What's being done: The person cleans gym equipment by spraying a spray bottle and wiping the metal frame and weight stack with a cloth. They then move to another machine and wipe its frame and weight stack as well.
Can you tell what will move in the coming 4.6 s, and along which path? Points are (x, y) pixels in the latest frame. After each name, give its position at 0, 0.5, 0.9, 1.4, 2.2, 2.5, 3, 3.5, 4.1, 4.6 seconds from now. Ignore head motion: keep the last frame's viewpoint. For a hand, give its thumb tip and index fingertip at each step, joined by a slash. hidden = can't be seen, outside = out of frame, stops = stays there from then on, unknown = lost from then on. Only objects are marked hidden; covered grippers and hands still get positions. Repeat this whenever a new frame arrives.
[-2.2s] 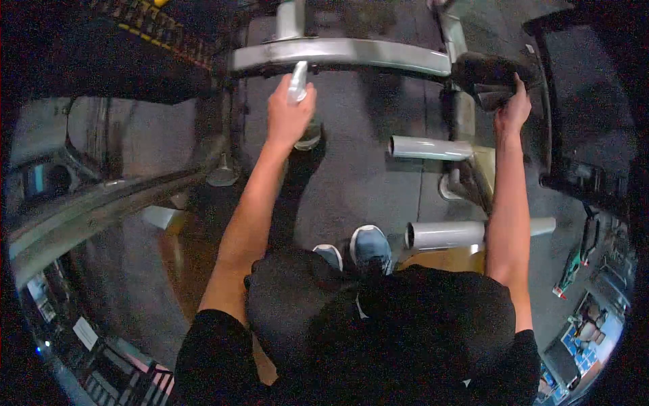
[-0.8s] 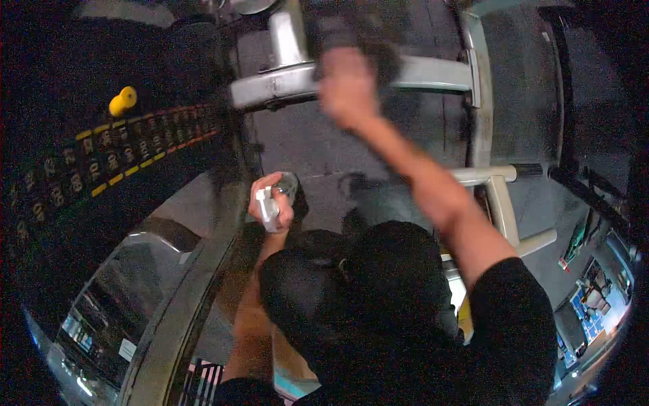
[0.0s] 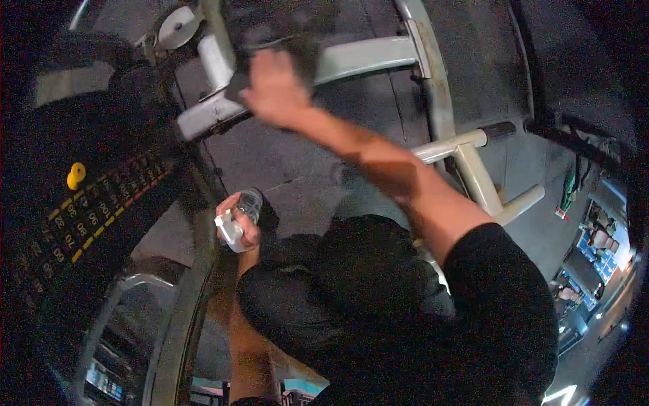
dark gray cleaning cloth: (279, 69) (394, 46) (250, 75) (288, 69) (225, 61) (227, 89) (250, 90) (221, 97) (209, 110) (393, 43)
left hand: (236, 211)/(234, 197) (249, 221)/(233, 200) (244, 220)/(235, 199) (241, 211)/(236, 202) stops
right hand: (250, 88)/(265, 60) (377, 58)/(384, 32) (230, 109)/(230, 71) (274, 91)/(275, 65) (201, 88)/(207, 54) (221, 121)/(205, 97) (256, 120)/(229, 104) (235, 124)/(211, 101) (199, 135)/(184, 109) (364, 56)/(364, 36)

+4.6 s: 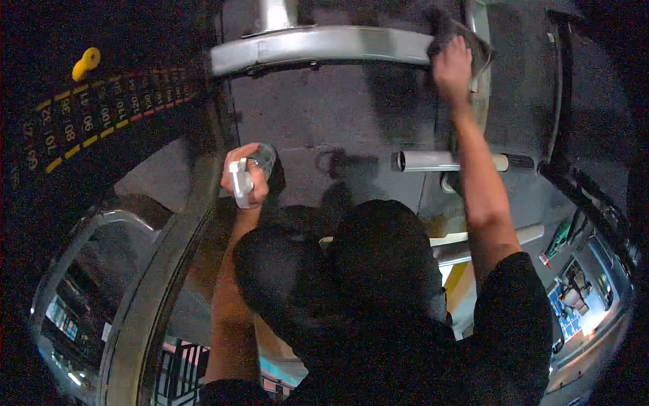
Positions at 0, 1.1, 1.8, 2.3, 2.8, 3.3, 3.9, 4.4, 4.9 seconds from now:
dark gray cleaning cloth: (458, 49) (349, 20) (382, 39) (427, 45) (391, 41) (285, 48) (412, 38) (255, 36) (263, 3)
left hand: (254, 162)/(252, 149) (267, 185)/(254, 152) (262, 163)/(249, 147) (257, 167)/(250, 150) (261, 167)/(251, 149) (254, 164)/(249, 151) (253, 164)/(249, 152) (261, 172)/(251, 152) (253, 166)/(250, 153)
right hand: (425, 50)/(433, 32) (329, 32)/(345, 26) (374, 61)/(367, 28) (429, 64)/(412, 39) (399, 61)/(383, 33) (280, 75)/(254, 47) (405, 59)/(397, 30) (240, 75)/(229, 46) (257, 12)/outside

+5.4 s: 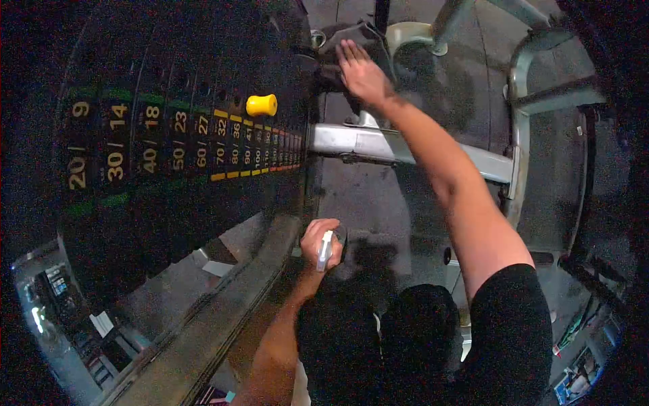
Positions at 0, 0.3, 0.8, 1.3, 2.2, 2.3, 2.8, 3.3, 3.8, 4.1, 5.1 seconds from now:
dark gray cleaning cloth: (355, 59) (354, 64) (354, 57) (359, 67) (349, 52) (351, 55) (410, 120) (441, 96) (454, 125) (459, 149) (497, 261)
left hand: (335, 240)/(333, 227) (338, 240)/(335, 224) (336, 238)/(334, 225) (335, 236)/(335, 224) (335, 237)/(334, 225) (337, 237)/(334, 224) (335, 242)/(332, 230) (333, 245)/(332, 231) (331, 241)/(331, 227) (330, 242)/(325, 222) (312, 285)/(309, 269)
right hand: (340, 70)/(339, 47) (345, 79)/(344, 56) (339, 64)/(340, 42) (349, 78)/(357, 56) (343, 54)/(342, 36) (345, 62)/(345, 44) (454, 121)/(439, 114) (459, 103)/(449, 97) (495, 106)/(479, 100) (487, 161)/(487, 145) (524, 226)/(528, 229)

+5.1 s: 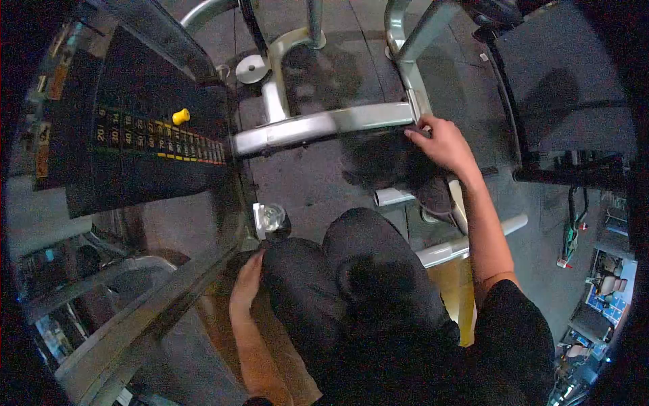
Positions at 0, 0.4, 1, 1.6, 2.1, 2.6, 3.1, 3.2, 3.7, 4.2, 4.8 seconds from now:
dark gray cleaning cloth: (406, 171) (396, 173) (372, 152) (356, 158) (342, 70) (266, 4) (275, 28) (269, 8) outside (269, 3) (328, 18)
left hand: (261, 255)/(259, 247) (377, 185)/(371, 141) (391, 131)/(368, 142) (327, 84)/(313, 90) (268, 113)/(268, 124) stops
right hand: (409, 130)/(422, 134) (388, 169)/(391, 152) (409, 135)/(416, 110) (363, 154)/(359, 147) (348, 56)/(348, 60) (252, 8)/(253, 8) (263, 28)/(262, 31) (255, 16)/(255, 25) (256, 1)/(256, 8) (261, 12)/(261, 24) (325, 16)/(319, 18)

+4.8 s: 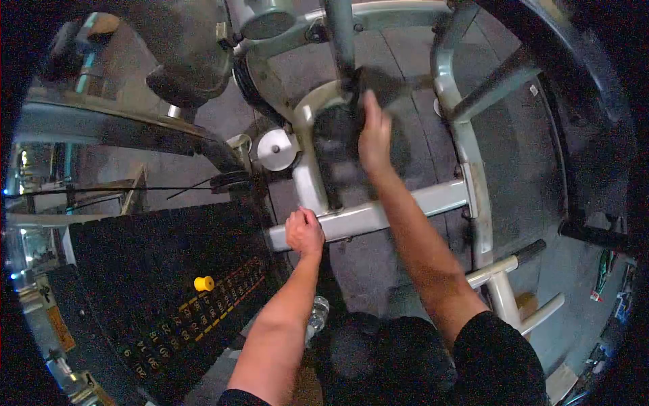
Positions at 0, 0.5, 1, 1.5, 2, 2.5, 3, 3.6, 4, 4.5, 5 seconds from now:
dark gray cleaning cloth: (367, 93) (341, 26) (344, 2) (352, 56) (347, 51) (350, 54) (352, 71) (361, 92) (443, 73) (417, 130) (473, 303)
right hand: (363, 95)/(354, 90) (320, 34)/(351, 15) (321, 13)/outside (335, 77)/(354, 61) (332, 58)/(340, 50) (336, 71)/(340, 61) (343, 78)/(345, 63) (360, 95)/(361, 85) (434, 81)/(441, 73) (434, 140)/(432, 130) (492, 278)/(486, 271)

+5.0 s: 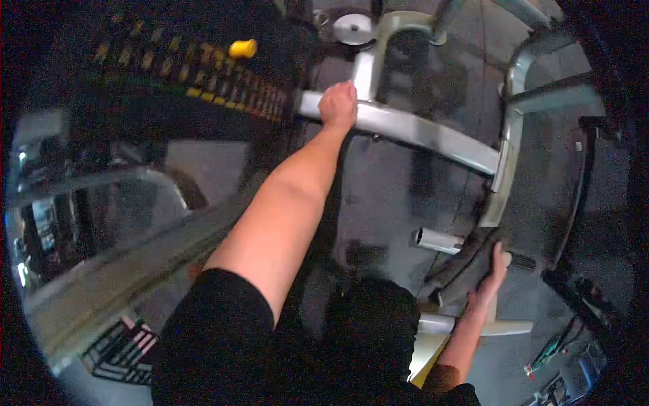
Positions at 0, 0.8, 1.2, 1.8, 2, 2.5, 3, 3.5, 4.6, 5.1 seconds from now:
clear spray bottle with white trigger: (306, 198) (302, 198) (338, 261) (372, 332) (376, 382) hidden hidden hidden hidden (568, 380)
dark gray cleaning cloth: (469, 266) (429, 335) (409, 381) (406, 361) outside outside hidden hidden (555, 388) (541, 354)
left hand: (352, 86)/(348, 91) (291, 210)/(282, 197) (327, 271)/(311, 264) (359, 341)/(349, 333) (360, 389)/(347, 381) unknown
right hand: (499, 246)/(492, 240) (460, 351)/(457, 339) (429, 381)/(425, 375) (410, 369)/(407, 361) outside outside unknown

